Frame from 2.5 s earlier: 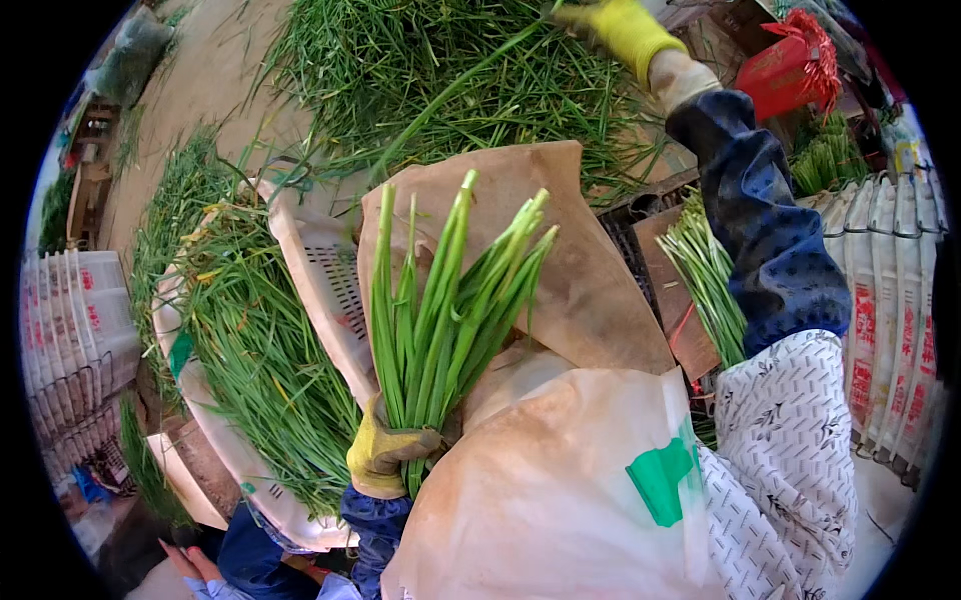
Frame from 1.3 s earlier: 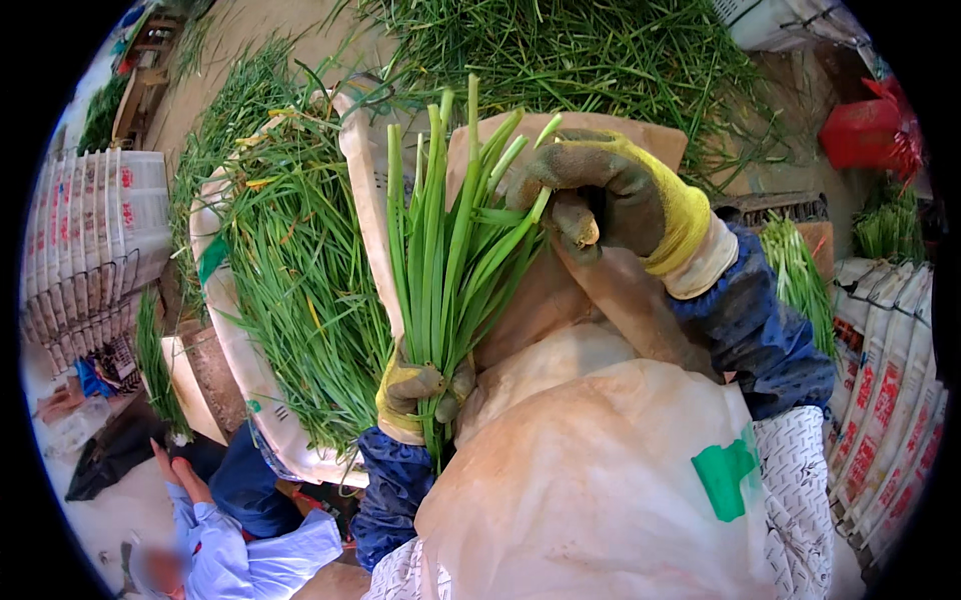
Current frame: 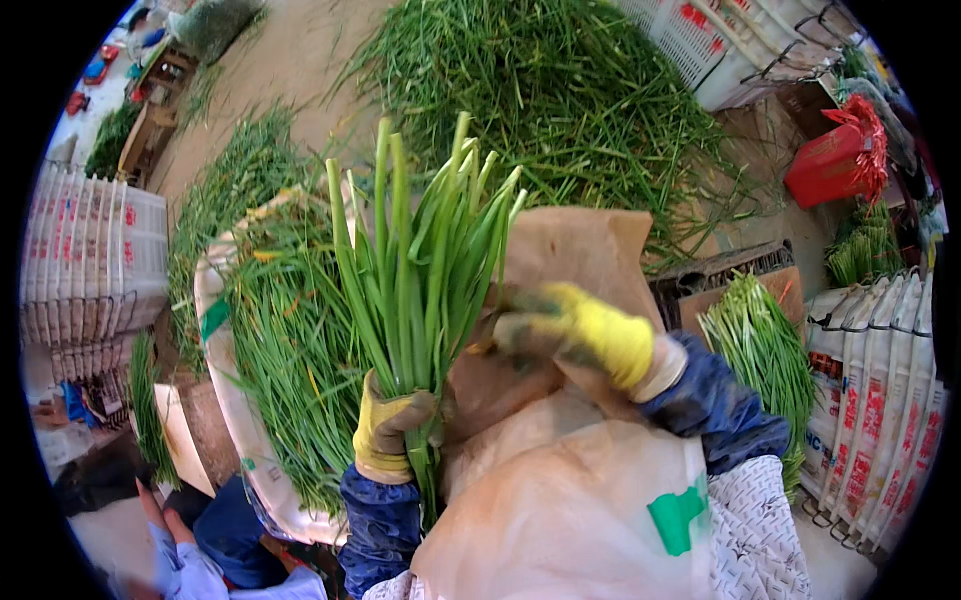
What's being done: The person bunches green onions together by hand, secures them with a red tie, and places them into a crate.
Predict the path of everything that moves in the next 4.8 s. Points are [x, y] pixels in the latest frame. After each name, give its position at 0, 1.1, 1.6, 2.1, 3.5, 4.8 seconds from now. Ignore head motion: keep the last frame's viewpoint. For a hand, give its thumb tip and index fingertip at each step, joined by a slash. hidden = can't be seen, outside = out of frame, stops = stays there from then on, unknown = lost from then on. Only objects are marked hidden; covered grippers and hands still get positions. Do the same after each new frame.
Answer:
bunch of green onions: [416, 292] [512, 289] [513, 280] [527, 277] [549, 290] [624, 165]
left hand: [437, 397]/[434, 361] [404, 225]/[457, 169] [454, 204]/[482, 153] [433, 187]/[475, 160] [476, 182]/[515, 147] [561, 96]/[531, 42]
right hand: [523, 339]/[481, 304] [533, 328]/[520, 329] [507, 148]/[455, 121] [480, 199]/[472, 152] [548, 227]/[525, 246] [628, 214]/[641, 130]

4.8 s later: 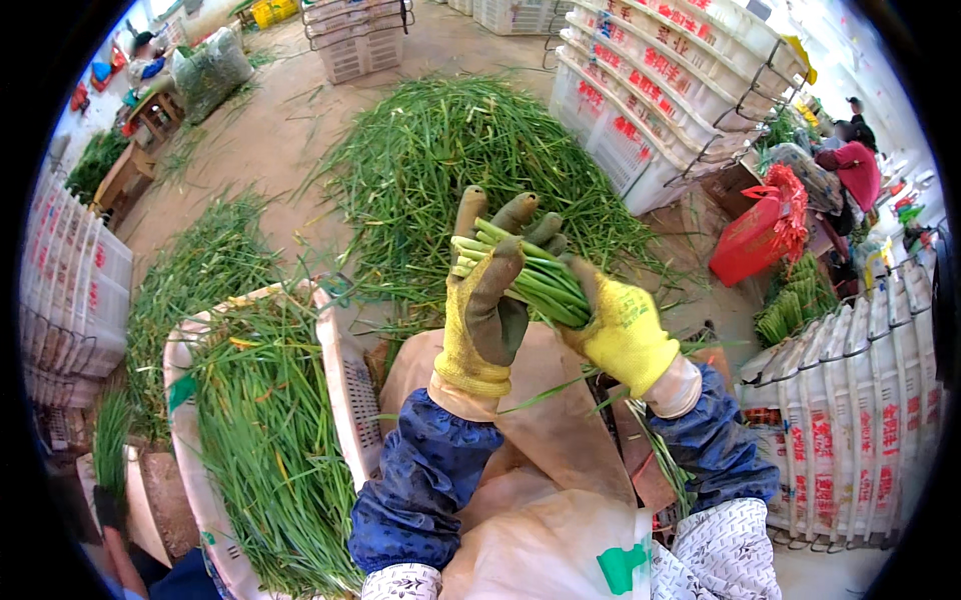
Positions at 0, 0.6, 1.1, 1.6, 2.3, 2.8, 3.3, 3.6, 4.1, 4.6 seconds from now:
bunch of green onions: [553, 288] [570, 321] [611, 336] [861, 415] [703, 421] [694, 435] [687, 434] stops
left hand: [507, 244]/[486, 191] [499, 229]/[509, 202] [504, 167]/[591, 141] [705, 291]/[703, 277] [644, 363]/[646, 350] [738, 364]/[737, 348] [709, 401]/[700, 390] [706, 395]/[700, 386] [714, 389]/[709, 381] [718, 387]/[711, 379]
right hand: [558, 325]/[568, 256] [532, 325]/[557, 253] [523, 278]/[615, 199] [826, 389]/[851, 354] [670, 407]/[689, 381] [668, 394]/[678, 384] [718, 363]/[722, 347] [701, 351]/[709, 345] [738, 377]/[743, 365] [730, 380]/[736, 365]

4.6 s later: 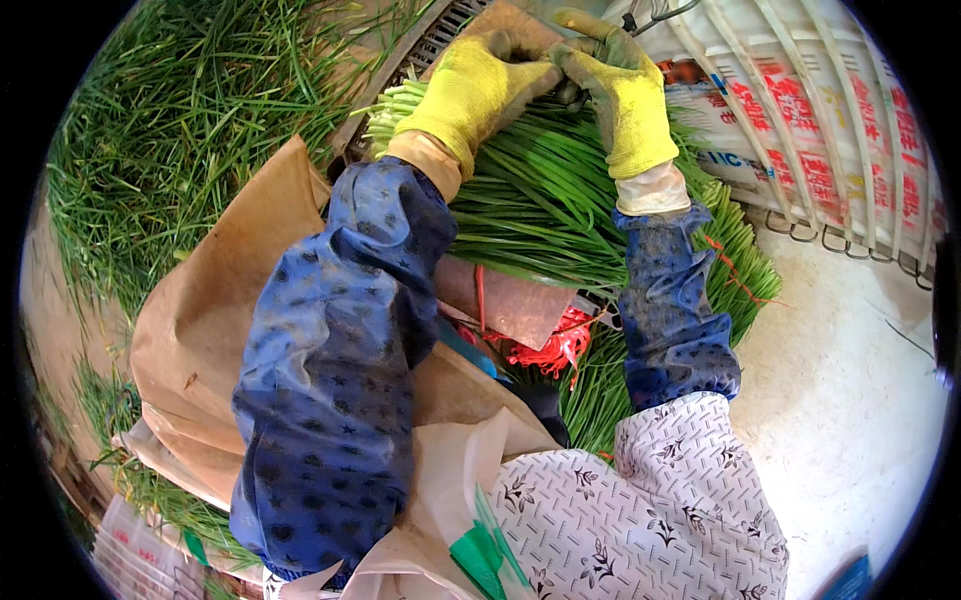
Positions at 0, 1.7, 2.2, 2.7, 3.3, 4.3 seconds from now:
bunch of green onions: [541, 177] [514, 188] [552, 172] [549, 157] [553, 159] [552, 164]
red plastic tie: [479, 292] [481, 295] [544, 84] [508, 172] [532, 151] [534, 158]
left hand: [549, 73]/[531, 64] [540, 94]/[519, 77] [518, 95]/[521, 83] [529, 102]/[517, 86] [520, 88]/[512, 77] [513, 91]/[513, 80]
right hand: [559, 52]/[562, 23] [556, 204]/[561, 160] [467, 307]/[454, 294] [517, 208]/[565, 116] [535, 115]/[565, 84] [523, 114]/[540, 90]

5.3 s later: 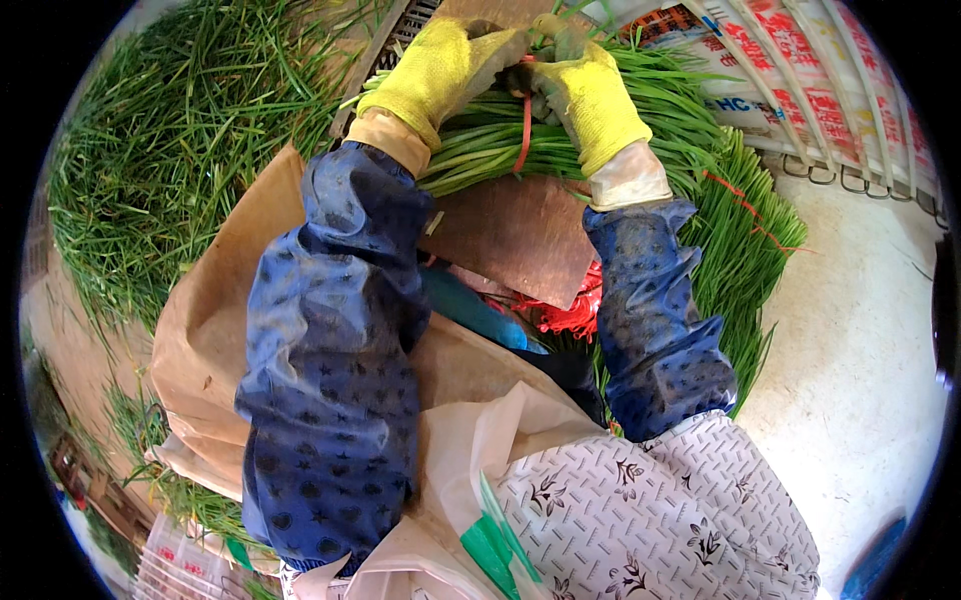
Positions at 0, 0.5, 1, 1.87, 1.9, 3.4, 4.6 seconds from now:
bunch of green onions: [548, 120] [557, 113] [592, 110] [565, 115] [560, 113] [570, 128] [587, 133]
red plastic tie: [527, 120] [520, 127] [494, 83] [562, 109] [559, 111] [568, 209] [563, 223]
left hand: [505, 53]/[498, 48] [509, 57]/[507, 47] [515, 147]/[524, 125] [499, 95]/[522, 69] [502, 97]/[523, 70] [516, 197]/[535, 159] [503, 197]/[519, 175]
right hand: [511, 76]/[512, 48] [531, 92]/[571, 36] [474, 174]/[536, 93] [557, 111]/[536, 97] [557, 111]/[536, 97] [576, 218]/[557, 195] [572, 249]/[538, 233]

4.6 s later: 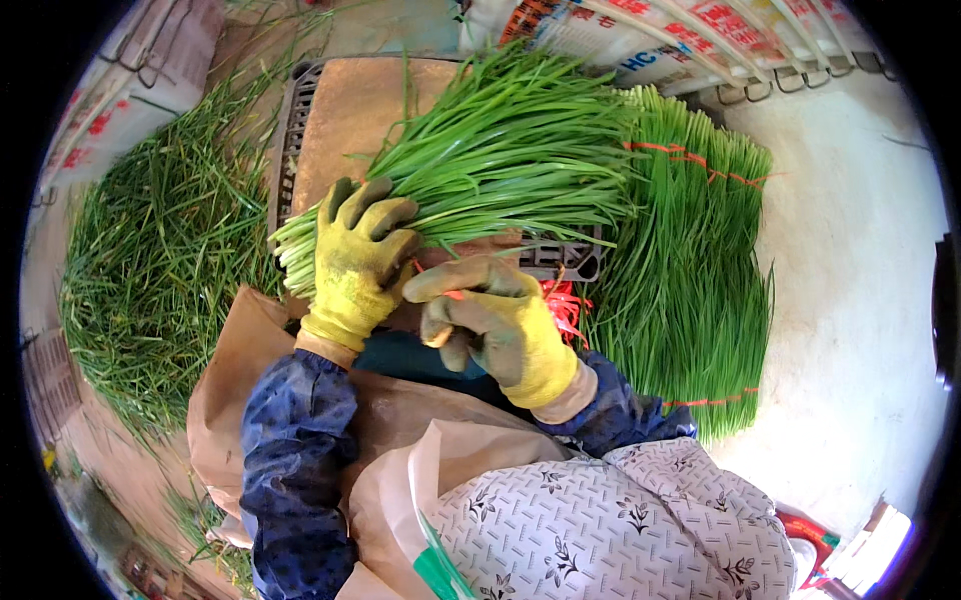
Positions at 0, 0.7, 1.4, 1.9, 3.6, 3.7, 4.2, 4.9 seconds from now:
bunch of green onions: [458, 172] [468, 166] [469, 162] [473, 160] [485, 122] [482, 118] [392, 130] [487, 92]
red plastic tie: [428, 277] [434, 277] [434, 277] [434, 277] [475, 297] [474, 310] [436, 262] [375, 183]
left hand: [407, 260]/[409, 237] [383, 247]/[393, 230] [381, 246]/[393, 227] [384, 248]/[392, 231] [456, 208]/[389, 111] [460, 205]/[386, 98] [400, 171]/[386, 124] [424, 117]/[380, 3]
right hand: [445, 296]/[414, 292] [551, 184]/[578, 179] [717, 175]/[706, 175] [594, 176]/[603, 150] [440, 264]/[435, 244] [454, 233]/[444, 214] [454, 174]/[442, 147] [409, 258]/[393, 229]

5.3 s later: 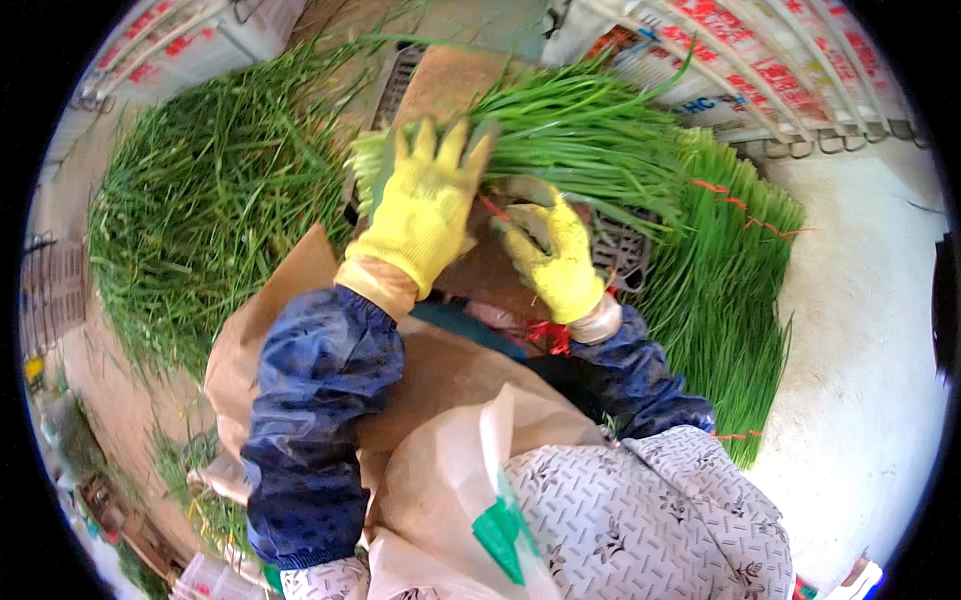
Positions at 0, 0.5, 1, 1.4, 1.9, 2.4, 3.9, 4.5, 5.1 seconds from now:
bunch of green onions: [526, 150] [538, 167] [527, 170] [525, 184] [516, 186] [516, 185] [487, 224] [500, 217] [424, 215]
red plastic tie: [491, 207] [484, 210] [475, 213] [478, 246] [469, 250] [484, 258] [460, 254] [460, 254] hidden
left hand: [473, 220]/[483, 121] [469, 197]/[464, 146] [462, 224]/[470, 207] [459, 230]/[469, 214] [468, 223]/[462, 150] [462, 220]/[471, 157] [428, 259]/[443, 204] [426, 271]/[448, 216] [275, 332]/[235, 311]
right hand: [503, 231]/[501, 215] [483, 144]/[474, 171] [509, 193]/[506, 240] [513, 242]/[513, 289] [499, 249]/[505, 299] [528, 267]/[520, 270] [454, 110]/[405, 100] [520, 2]/outside [481, 232]/[424, 190]

